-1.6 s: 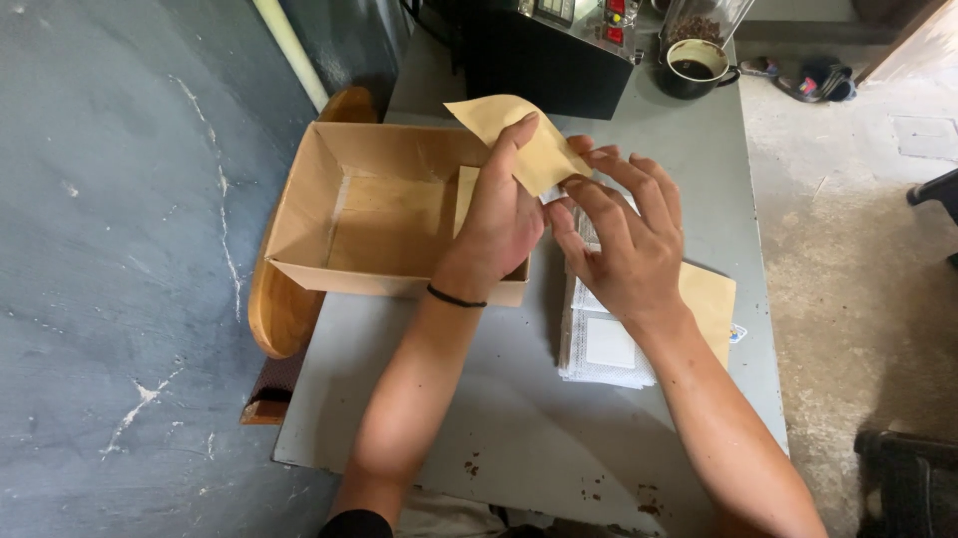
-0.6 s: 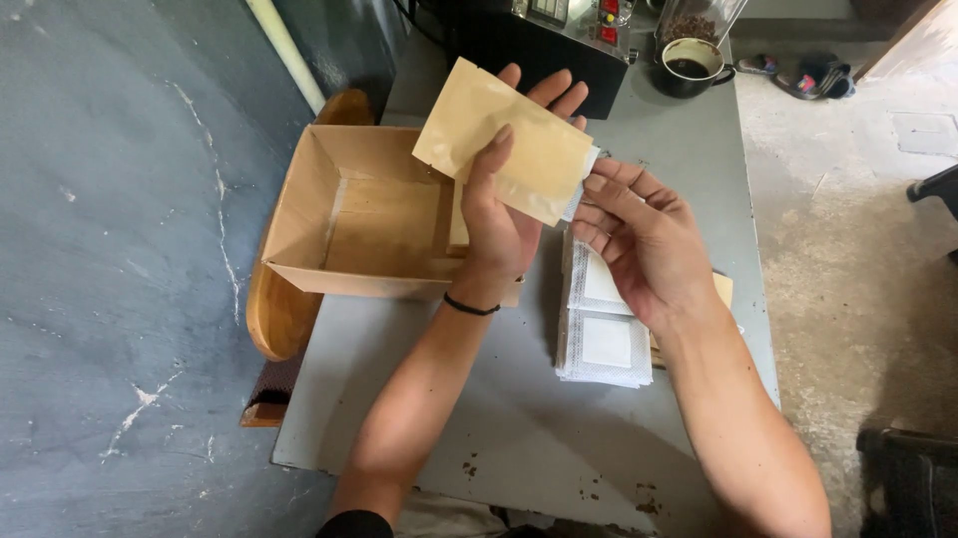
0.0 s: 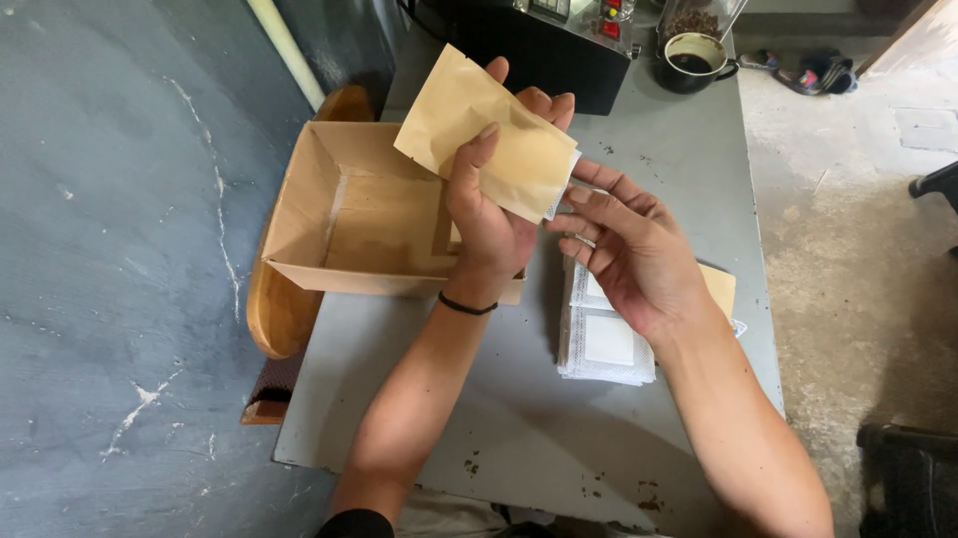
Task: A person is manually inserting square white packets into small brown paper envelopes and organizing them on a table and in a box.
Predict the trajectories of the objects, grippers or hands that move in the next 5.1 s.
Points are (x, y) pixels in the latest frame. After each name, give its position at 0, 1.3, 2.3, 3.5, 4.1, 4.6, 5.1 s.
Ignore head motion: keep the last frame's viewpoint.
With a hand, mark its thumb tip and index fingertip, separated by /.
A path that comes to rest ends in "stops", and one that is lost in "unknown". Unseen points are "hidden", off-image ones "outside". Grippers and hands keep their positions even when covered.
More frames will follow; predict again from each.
small brown paper envelope: (486, 134) (510, 132) (519, 118) (616, 131) (607, 101) (637, 93) (546, 138)
square white packet: (563, 184) (582, 181) (609, 152) hidden hidden hidden (572, 225)
left hand: (489, 131)/(503, 70) (454, 93)/(497, 68) (584, 125)/(541, 65) (579, 166)/(579, 154) (573, 158)/(563, 156) (607, 158)/(606, 141) (548, 120)/(601, 89)
right hand: (575, 200)/(566, 171) (578, 186)/(589, 168) (590, 180)/(599, 164) (585, 168)/(600, 164) (634, 156)/(684, 124) (626, 152)/(608, 154) (595, 175)/(606, 178)

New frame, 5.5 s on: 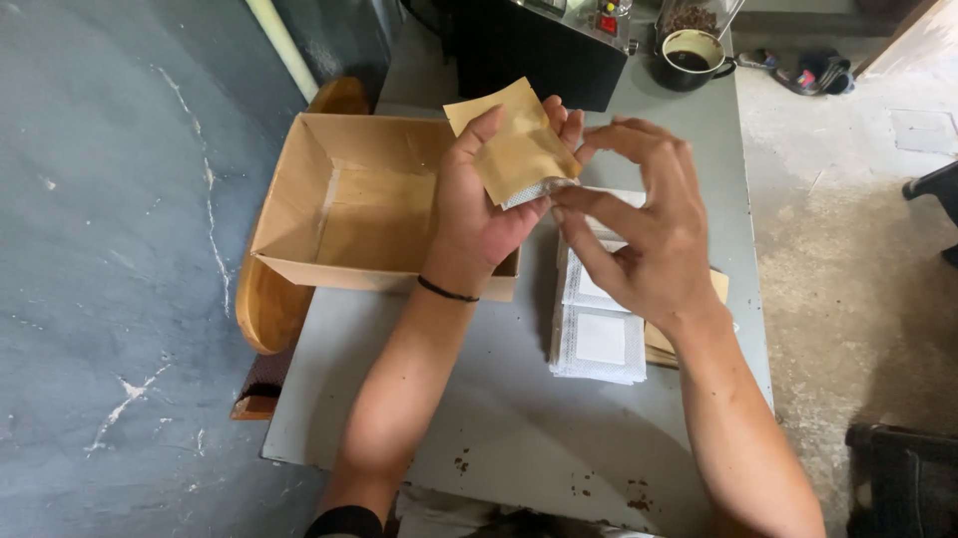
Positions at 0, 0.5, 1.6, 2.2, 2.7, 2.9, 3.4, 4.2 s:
small brown paper envelope: (513, 143) (504, 140) (503, 165) (513, 170) (521, 172) (523, 173) (529, 162) (594, 166)
square white packet: (531, 193) (527, 193) (524, 213) (530, 214) hidden hidden hidden hidden
left hand: (505, 109)/(548, 103) (503, 122)/(543, 110) (461, 106)/(476, 95) (482, 125)/(489, 118) (494, 123)/(498, 119) (495, 122)/(501, 115) (513, 115)/(530, 45) (579, 164)/(574, 166)
right hand: (561, 197)/(556, 196) (535, 204)/(531, 185) (526, 217)/(535, 208) (513, 227)/(539, 216) (523, 218)/(552, 217) (522, 223)/(553, 214) (577, 173)/(563, 193) (588, 153)/(594, 167)

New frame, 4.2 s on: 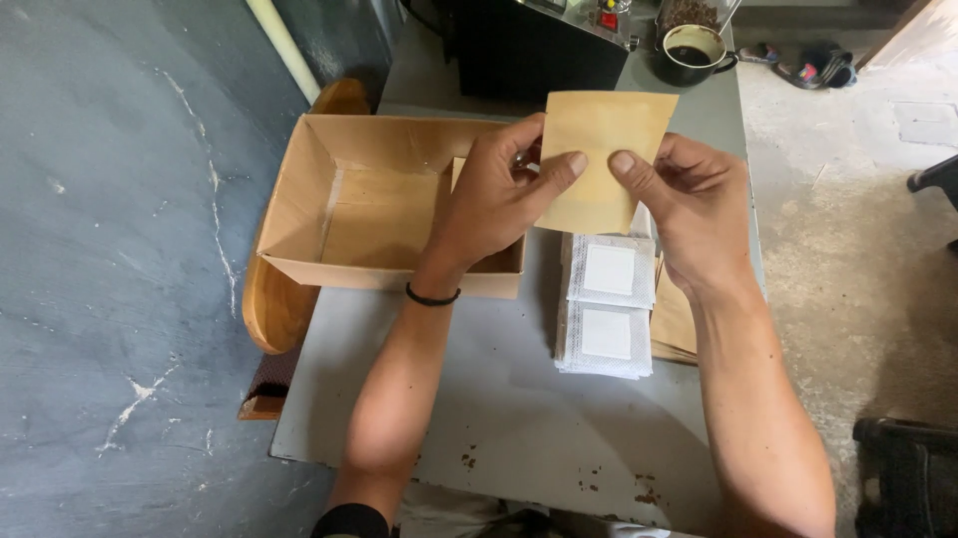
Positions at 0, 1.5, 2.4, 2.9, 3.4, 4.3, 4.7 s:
small brown paper envelope: (602, 160) (583, 184) (608, 125) (601, 152) (599, 135) (596, 127) (591, 117)
left hand: (586, 158)/(581, 160) (594, 160)/(587, 158) (582, 177)/(586, 160) (576, 199)/(583, 186) (586, 194)/(587, 156) (563, 199)/(574, 177) (574, 196)/(590, 185)
right hand: (595, 147)/(601, 161) (610, 158)/(618, 167) (580, 175)/(598, 160) (574, 176)/(582, 155) (566, 195)/(579, 168) (610, 205)/(607, 187) (609, 179)/(619, 162)

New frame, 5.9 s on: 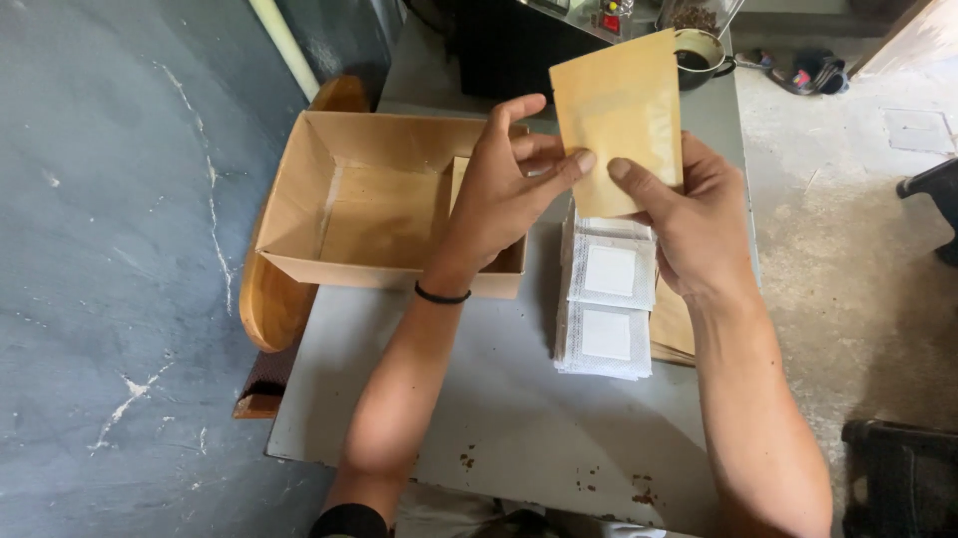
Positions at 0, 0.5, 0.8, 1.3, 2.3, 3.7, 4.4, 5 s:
small brown paper envelope: (620, 126) (603, 161) (611, 170) (624, 144) (613, 126) (589, 155) (554, 154) (473, 189)
left hand: (588, 158)/(540, 105) (596, 167)/(585, 160) (576, 142)/(566, 182) (604, 185)/(602, 175) (598, 194)/(587, 168) (576, 168)/(574, 160) (533, 166)/(530, 166) (465, 195)/(448, 188)
right hand: (607, 161)/(617, 146) (595, 172)/(601, 175) (606, 155)/(613, 170) (594, 177)/(602, 182) (598, 195)/(621, 196) (610, 158)/(619, 180) (586, 166)/(592, 180) (660, 136)/(665, 148)

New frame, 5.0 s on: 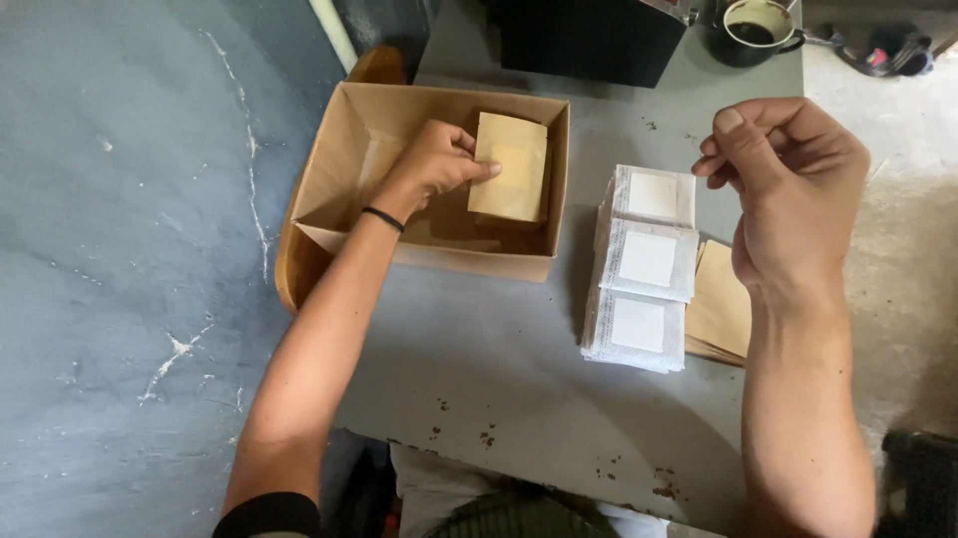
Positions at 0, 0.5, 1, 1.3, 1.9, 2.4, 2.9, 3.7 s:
left hand: (500, 172)/(483, 164) (509, 181)/(485, 182) (506, 170)/(499, 176) (508, 177)/(491, 179) (509, 160)/(492, 144) (602, 157)/(600, 162) (614, 183)/(613, 178) (617, 174)/(616, 175)
right hand: (718, 113)/(722, 126) (706, 117)/(710, 130) (701, 118)/(705, 131) (709, 116)/(714, 130) (677, 151)/(698, 192) (747, 251)/(720, 253) (712, 282)/(726, 248) (710, 289)/(726, 253)

